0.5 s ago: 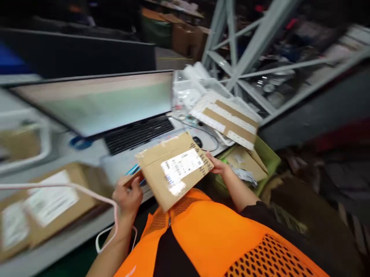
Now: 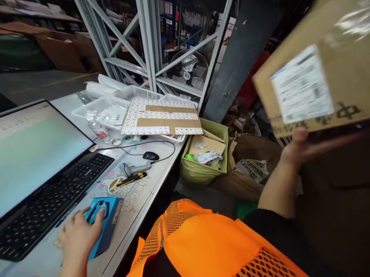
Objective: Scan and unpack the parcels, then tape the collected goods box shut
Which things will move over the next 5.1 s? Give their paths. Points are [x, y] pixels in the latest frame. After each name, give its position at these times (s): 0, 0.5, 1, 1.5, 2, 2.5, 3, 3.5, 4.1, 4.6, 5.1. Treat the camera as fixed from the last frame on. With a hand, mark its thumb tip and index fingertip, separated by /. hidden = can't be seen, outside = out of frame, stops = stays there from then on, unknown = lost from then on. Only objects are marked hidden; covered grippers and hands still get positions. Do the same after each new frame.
blue goggles box: [78, 242] [92, 229] [100, 217] [93, 226] [101, 218] [104, 231] outside outside outside outside [74, 251]
gray barcode scanner: [135, 168] [135, 168] [135, 168] [130, 170] [121, 173] [115, 169] [103, 195] [95, 213] [95, 210] [87, 227] [88, 185]
right hand: [291, 132]/[287, 113] [200, 147]/[207, 151] [166, 190]/[167, 190] [134, 176]/[135, 167] [124, 179]/[128, 176] [119, 177]/[130, 170] [109, 203]/[112, 202] [105, 218]/[90, 227] [103, 219]/[87, 222] [99, 229]/[85, 230] [79, 194]/[92, 189]

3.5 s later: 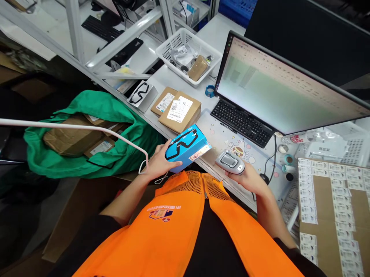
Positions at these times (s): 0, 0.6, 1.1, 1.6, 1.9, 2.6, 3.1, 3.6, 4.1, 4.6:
blue goggles box: [187, 148] [184, 143] [185, 147] [209, 142] [207, 143] [207, 143] [211, 143] [210, 142] [208, 145] [208, 146]
gray barcode scanner: [231, 163] [235, 167] [225, 162] [254, 154] [272, 166] [266, 171] [263, 173] [246, 168] [234, 162] [233, 159]
left hand: [181, 162]/[171, 139] [178, 157]/[168, 135] [179, 158]/[171, 138] [203, 154]/[195, 136] [235, 171]/[233, 164] [248, 189]/[238, 192] [202, 146]/[203, 142] [201, 156]/[198, 135] [200, 153]/[196, 136] [201, 154]/[199, 140]
right hand: [227, 173]/[223, 160] [228, 177]/[228, 162] [222, 173]/[223, 160] [250, 154]/[250, 156] [281, 157]/[270, 159] [263, 164]/[257, 164] [256, 172]/[257, 173] [242, 175]/[243, 169] [232, 170]/[232, 161] [229, 168]/[231, 159]

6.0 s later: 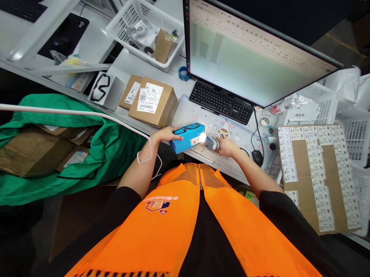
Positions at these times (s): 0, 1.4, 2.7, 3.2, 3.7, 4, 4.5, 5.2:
blue goggles box: [188, 138] [189, 137] [182, 126] [177, 130] [177, 130] [184, 127] [186, 126] [192, 138]
gray barcode scanner: [212, 144] [216, 144] [211, 139] [209, 141] [211, 140] [213, 142] [222, 152] [220, 147]
left hand: [182, 139]/[181, 131] [183, 139]/[181, 131] [189, 140]/[188, 128] unknown
right hand: [215, 149]/[216, 142] [218, 151]/[219, 144] [210, 147]/[216, 140] [209, 147]/[215, 140] [210, 152]/[217, 142] [210, 150]/[212, 148] [215, 155]/[219, 154] [215, 154]/[219, 154]

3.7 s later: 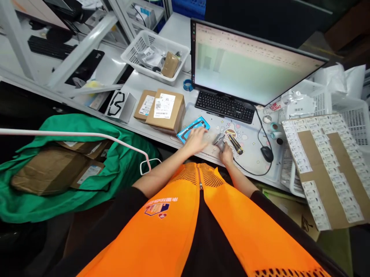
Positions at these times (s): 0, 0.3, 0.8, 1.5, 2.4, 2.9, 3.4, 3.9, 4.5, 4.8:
blue goggles box: [194, 129] [195, 130] [197, 130] [203, 140] [197, 136] stops
gray barcode scanner: [220, 142] [222, 143] [234, 150] [231, 145] [176, 105] [168, 103] [163, 104] [162, 105] [232, 123] [248, 138]
left hand: [211, 142]/[211, 134] [196, 144]/[194, 129] [193, 143]/[192, 130] [197, 145]/[198, 133] [187, 148]/[188, 141] [189, 148]/[190, 142] [190, 149]/[190, 143] [190, 149]/[190, 142] [212, 150]/[214, 146] [234, 158]/[232, 163]
right hand: [221, 153]/[225, 143] [221, 151]/[222, 149] [228, 153]/[230, 152] [227, 152]/[231, 152] [179, 118]/[183, 115] [173, 114]/[177, 114] [168, 116]/[173, 113] [167, 116]/[172, 113] [225, 122]/[222, 124] [249, 128]/[243, 132]

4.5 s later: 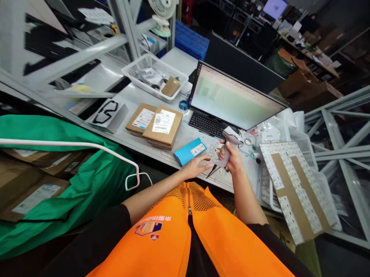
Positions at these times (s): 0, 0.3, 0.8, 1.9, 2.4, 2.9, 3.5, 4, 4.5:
gray barcode scanner: [230, 142] [241, 155] [235, 166] [234, 160] [213, 171] [218, 170] [213, 174] [212, 167] [220, 163]
black computer mouse: [248, 168] [248, 168] [248, 168] [248, 168] [244, 167] [242, 167] [240, 164] [237, 163] [237, 163]
left hand: [210, 165]/[211, 161] [229, 173]/[227, 178] [237, 181]/[233, 186] [227, 173]/[223, 170] [215, 167]/[215, 167] [224, 170]/[223, 170] [218, 174]/[217, 173] [220, 172]/[219, 168] [201, 166]/[198, 158]
right hand: [226, 140]/[220, 142] [242, 146]/[236, 150] [235, 156]/[232, 160] [235, 171]/[232, 167] [243, 166]/[247, 166] [255, 177]/[258, 175] [237, 165]/[247, 161] [212, 180]/[211, 167] [215, 169]/[217, 169]

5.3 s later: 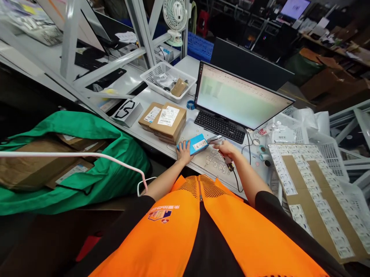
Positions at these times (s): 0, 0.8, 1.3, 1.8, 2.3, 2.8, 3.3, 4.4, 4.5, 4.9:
gray barcode scanner: [217, 142] [218, 142] [223, 150] [222, 152] [221, 153] [220, 155] [221, 157] [210, 160] stops
left hand: [193, 155]/[189, 140] [206, 160]/[207, 157] unknown

